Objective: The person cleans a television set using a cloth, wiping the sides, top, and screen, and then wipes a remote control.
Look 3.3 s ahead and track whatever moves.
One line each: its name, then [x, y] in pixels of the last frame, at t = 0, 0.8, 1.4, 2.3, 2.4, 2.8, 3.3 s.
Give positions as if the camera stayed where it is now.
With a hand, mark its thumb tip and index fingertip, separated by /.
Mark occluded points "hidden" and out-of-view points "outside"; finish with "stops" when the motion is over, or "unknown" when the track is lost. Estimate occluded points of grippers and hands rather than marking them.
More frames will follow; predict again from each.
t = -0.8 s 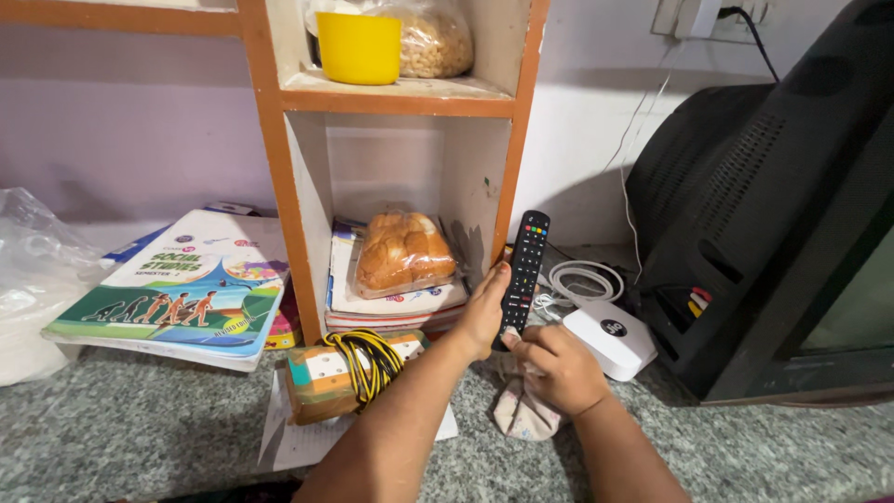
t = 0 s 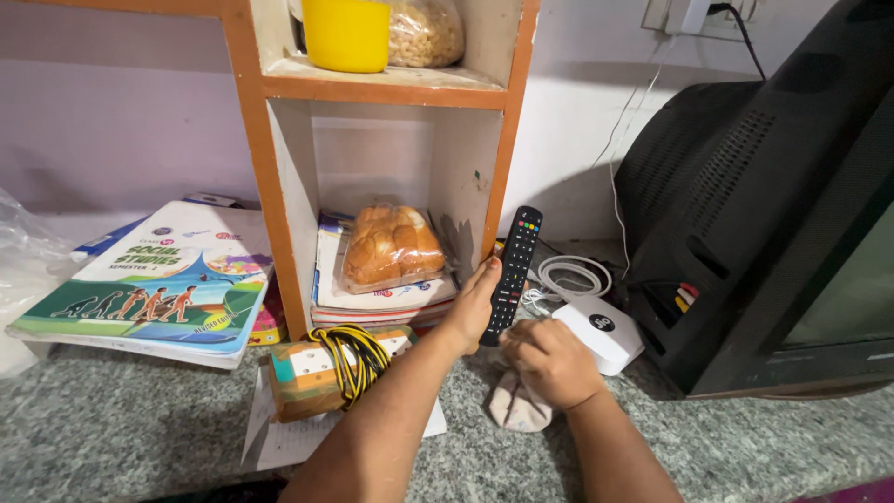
black remote control: [513, 274] [517, 280] [538, 325] [514, 279] [515, 280] [510, 287] [528, 339]
beige cloth: [520, 397] [522, 395] [563, 365] [520, 376] [504, 386] [532, 379] [563, 274]
left hand: [495, 260]/[518, 270] [496, 265]/[520, 265] [531, 300]/[548, 305] [497, 262]/[520, 261] [498, 263]/[518, 257] [494, 264]/[516, 284] [534, 292]/[549, 303]
right hand: [517, 356]/[505, 340] [520, 347]/[517, 331] [608, 305]/[611, 299] [491, 398]/[482, 385] [500, 384]/[494, 368] [550, 337]/[554, 335] [550, 305]/[564, 274]

